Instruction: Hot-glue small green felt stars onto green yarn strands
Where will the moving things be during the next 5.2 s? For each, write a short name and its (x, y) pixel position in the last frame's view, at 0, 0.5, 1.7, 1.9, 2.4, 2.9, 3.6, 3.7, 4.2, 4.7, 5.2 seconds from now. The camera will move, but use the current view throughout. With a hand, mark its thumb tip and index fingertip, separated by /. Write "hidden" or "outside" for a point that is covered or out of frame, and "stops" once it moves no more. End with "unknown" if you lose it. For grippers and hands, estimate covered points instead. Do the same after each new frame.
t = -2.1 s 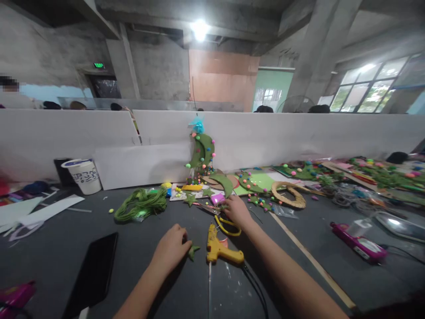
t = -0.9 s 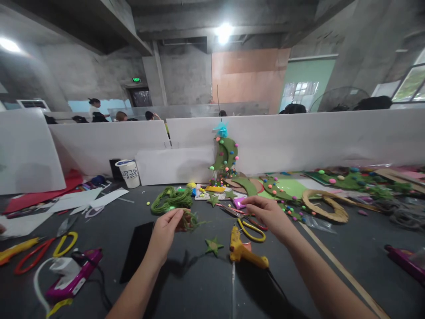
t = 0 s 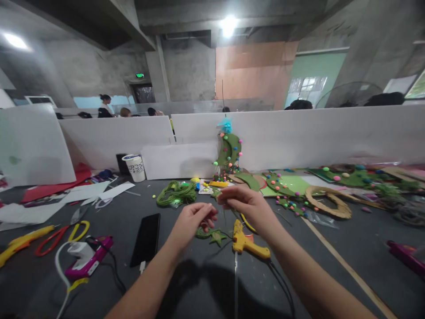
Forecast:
green yarn strand: (205, 229) (202, 229) (205, 230) (204, 229) (207, 229) (203, 230) (200, 231) (200, 229) (203, 226) (193, 238) (236, 238)
yellow hot glue gun: (245, 243) (245, 243) (245, 243) (245, 243) (245, 243) (245, 243) (242, 233) (244, 233) (257, 224) stops
left hand: (211, 206)/(215, 213) (205, 215)/(204, 217) (211, 218)/(211, 218) (201, 211)/(203, 215) (207, 219)/(206, 222) (208, 216)/(213, 222) (218, 238)/(222, 244) (215, 237)/(219, 244) (224, 233)/(225, 242) unknown
right hand: (229, 201)/(224, 193) (224, 216)/(211, 199) (220, 212)/(216, 202) (225, 213)/(221, 202) (225, 223)/(219, 215) (210, 237)/(206, 238) (257, 241)/(248, 238) (258, 237)/(249, 234) (239, 239)/(225, 216) (228, 272)/(220, 273) (226, 208)/(221, 205)

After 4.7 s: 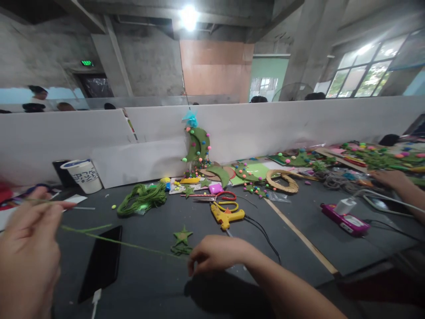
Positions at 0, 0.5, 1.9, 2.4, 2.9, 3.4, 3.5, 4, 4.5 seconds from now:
green yarn strand: (156, 249) (199, 236) (193, 221) (194, 220) (196, 220) (190, 211) stops
right hand: (196, 274)/(189, 279) (187, 208)/(182, 205) (204, 224)/(196, 220) (204, 219)/(198, 216) (202, 211)/(197, 210) (189, 228)/(184, 227) (194, 219)/(194, 222) (193, 228)/(183, 216) (195, 222)/(193, 225)

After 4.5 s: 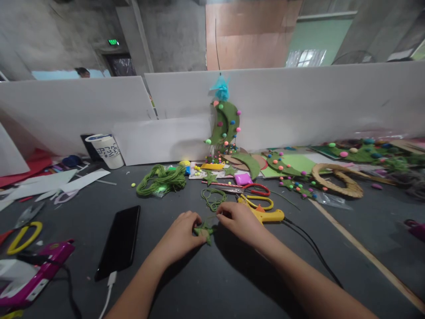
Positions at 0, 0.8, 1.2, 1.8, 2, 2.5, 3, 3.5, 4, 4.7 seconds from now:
small green star: (205, 232) (213, 219) (206, 202) (195, 201) (192, 200) (203, 204) stops
yellow hot glue gun: (261, 214) (261, 214) (261, 214) (247, 212) (240, 200) (239, 207) (235, 214) stops
left hand: (202, 239)/(202, 228) (212, 218)/(214, 222) (206, 201)/(206, 204) (197, 204)/(199, 205) (196, 203)/(197, 204) (205, 208)/(208, 208) stops
right hand: (221, 216)/(218, 219) (223, 215)/(216, 217) (235, 202)/(229, 195) (259, 215)/(250, 210) (249, 210)/(239, 201) (232, 216)/(228, 213) (227, 222)/(227, 226) (228, 224)/(225, 222) (227, 223)/(230, 228) (227, 221)/(235, 227)

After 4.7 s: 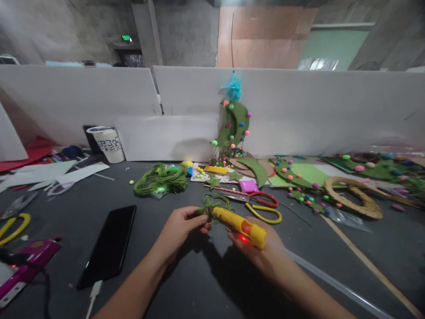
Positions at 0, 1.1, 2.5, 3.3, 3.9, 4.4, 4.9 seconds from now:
small green star: (207, 212) (187, 196) (217, 220) (220, 217) (223, 223) (221, 231) (222, 232)
yellow hot glue gun: (242, 227) (230, 253) (231, 270) stops
left hand: (210, 218)/(213, 216) (191, 201)/(192, 200) (219, 225)/(220, 221) (221, 225)/(224, 220) (227, 230)/(227, 223) (234, 239)/(231, 227) (233, 239)/(233, 230)
right hand: (232, 235)/(239, 243) (232, 256)/(232, 256) (235, 231)/(229, 231) (230, 229)/(229, 236) (240, 224)/(239, 229) (231, 232)/(230, 237) (230, 232)/(230, 238)

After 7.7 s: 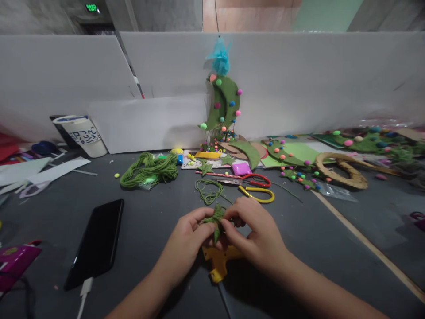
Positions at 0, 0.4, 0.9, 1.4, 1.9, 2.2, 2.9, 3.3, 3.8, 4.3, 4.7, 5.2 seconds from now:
left hand: (219, 225)/(227, 217) (217, 219)/(224, 221) (217, 221)/(224, 223) (214, 224)/(224, 225) (215, 224)/(225, 223) (215, 223)/(226, 222) (217, 224)/(225, 227) (215, 225)/(225, 227) (215, 226)/(226, 226) (215, 225)/(225, 229) (215, 225)/(225, 227) (216, 224)/(225, 225)

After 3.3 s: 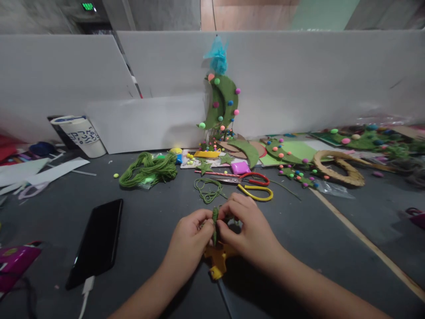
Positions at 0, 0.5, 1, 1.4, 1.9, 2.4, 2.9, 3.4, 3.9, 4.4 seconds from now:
left hand: (214, 224)/(224, 225) (213, 224)/(224, 224) (214, 223)/(223, 227) (214, 223)/(224, 225) (215, 223)/(224, 223) (218, 221)/(223, 225) (215, 218)/(222, 218) (219, 218)/(221, 221) (215, 217)/(223, 223) (216, 220)/(211, 214)
right hand: (224, 220)/(223, 223) (226, 219)/(225, 219) (223, 220)/(225, 220) (223, 220)/(225, 221) (222, 218)/(226, 219) (218, 220)/(225, 219) (219, 213)/(220, 215) (223, 217)/(223, 218) (222, 218)/(226, 219) (224, 209)/(221, 205)

